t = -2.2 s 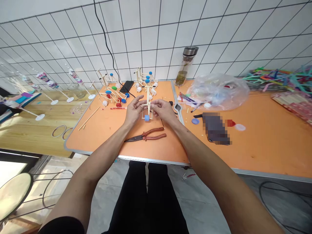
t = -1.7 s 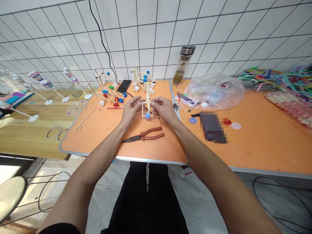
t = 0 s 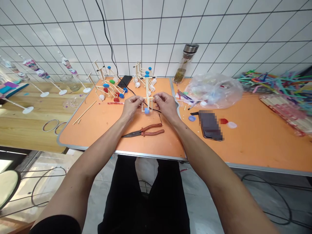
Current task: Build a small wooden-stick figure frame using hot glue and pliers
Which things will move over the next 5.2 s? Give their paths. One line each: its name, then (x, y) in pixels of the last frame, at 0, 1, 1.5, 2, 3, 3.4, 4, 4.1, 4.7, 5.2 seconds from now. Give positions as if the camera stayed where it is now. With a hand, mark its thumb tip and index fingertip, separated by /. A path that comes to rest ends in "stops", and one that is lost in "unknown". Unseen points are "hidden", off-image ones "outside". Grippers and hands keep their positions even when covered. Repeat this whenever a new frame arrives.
wooden stick figure frame with blue cap: (148, 101) (146, 102) (146, 102) (147, 101) (149, 101) (148, 104) (146, 107) (146, 107) (137, 100) (134, 98)
left hand: (146, 97)/(143, 101) (144, 97)/(142, 101) (145, 98)/(143, 102) (145, 97)/(143, 101) (147, 97)/(145, 102) (144, 94)/(144, 101) (145, 96)/(145, 100) (145, 97)/(144, 99) (136, 92)/(136, 92) (134, 91)/(132, 92)
right hand: (154, 97)/(153, 98) (162, 102)/(157, 102) (158, 101)/(154, 100) (153, 100)/(152, 100) (153, 99)/(153, 101) (148, 99)/(152, 103) (146, 103)/(149, 106) (146, 103)/(148, 106) (152, 96)/(154, 98) (153, 97)/(154, 98)

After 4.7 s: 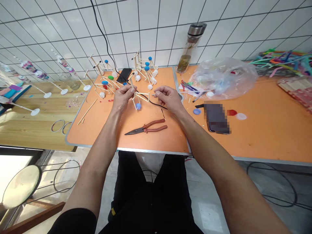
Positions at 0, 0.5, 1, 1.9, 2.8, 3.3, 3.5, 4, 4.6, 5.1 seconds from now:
wooden stick figure frame with blue cap: (137, 97) (135, 95) (135, 95) (133, 93) stops
left hand: (136, 88)/(136, 88) (133, 88)/(132, 87) (134, 88)/(132, 87) (132, 88)/(131, 86) (132, 88)/(130, 86) stops
right hand: (153, 92)/(155, 92) (154, 92)/(156, 93) (154, 93)/(156, 93) (173, 79)/(172, 81) (144, 113)/(144, 117) (141, 114)/(142, 117) stops

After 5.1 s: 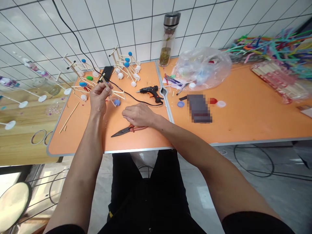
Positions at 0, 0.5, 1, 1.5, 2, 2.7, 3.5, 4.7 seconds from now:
left hand: (111, 87)/(109, 86) (111, 87)/(109, 86) (111, 87)/(109, 87) (111, 87)/(109, 86) (107, 85)/(106, 87) (108, 86)/(106, 87) (107, 84)/(102, 90) (108, 84)/(105, 90)

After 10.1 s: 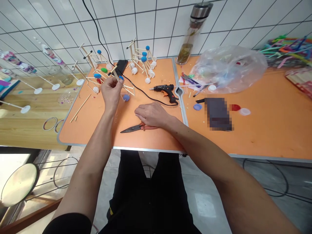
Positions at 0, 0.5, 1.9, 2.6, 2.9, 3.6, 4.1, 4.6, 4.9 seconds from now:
wooden stick figure frame with blue cap: (123, 88) (124, 88) (125, 88) (125, 87) (124, 87) (126, 88) (124, 87) (127, 93) (132, 99)
left hand: (125, 77)/(120, 85) (126, 77)/(120, 85) (125, 78)/(120, 85) (125, 79)/(121, 84) (125, 79)/(122, 84) (126, 79)/(124, 85) (124, 76)/(120, 84) (127, 79)/(122, 86) (130, 86)/(127, 90)
right hand: (139, 113)/(140, 116) (140, 112)/(140, 116) (139, 117)/(138, 117) (133, 122)/(133, 124) (128, 129)/(130, 133) (131, 124)/(133, 128) (144, 104)/(142, 106) (148, 101)/(147, 103) (152, 97)/(150, 98)

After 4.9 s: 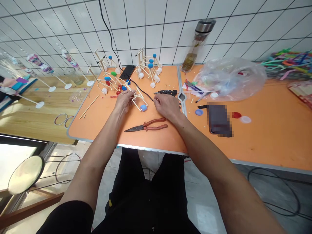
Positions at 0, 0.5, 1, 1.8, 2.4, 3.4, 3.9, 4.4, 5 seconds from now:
long wooden stick: (90, 106) (90, 106) (90, 106) (90, 106) (90, 106) (99, 93) (167, 89) (170, 93) (166, 100)
left hand: (136, 89)/(134, 92) (129, 98)/(130, 98) (128, 103)/(130, 101) (126, 108)/(126, 105) (115, 107)/(115, 109) (100, 99)/(100, 98) (162, 98)/(161, 103) (162, 108)/(161, 111) (162, 116)/(158, 120)
right hand: (157, 100)/(155, 101) (156, 100)/(154, 101) (155, 100)/(154, 100) (155, 100)/(153, 100) (160, 99)/(155, 97) (161, 94)/(155, 92) (170, 74)/(165, 87) (178, 69)/(174, 84) (173, 72)/(173, 85)

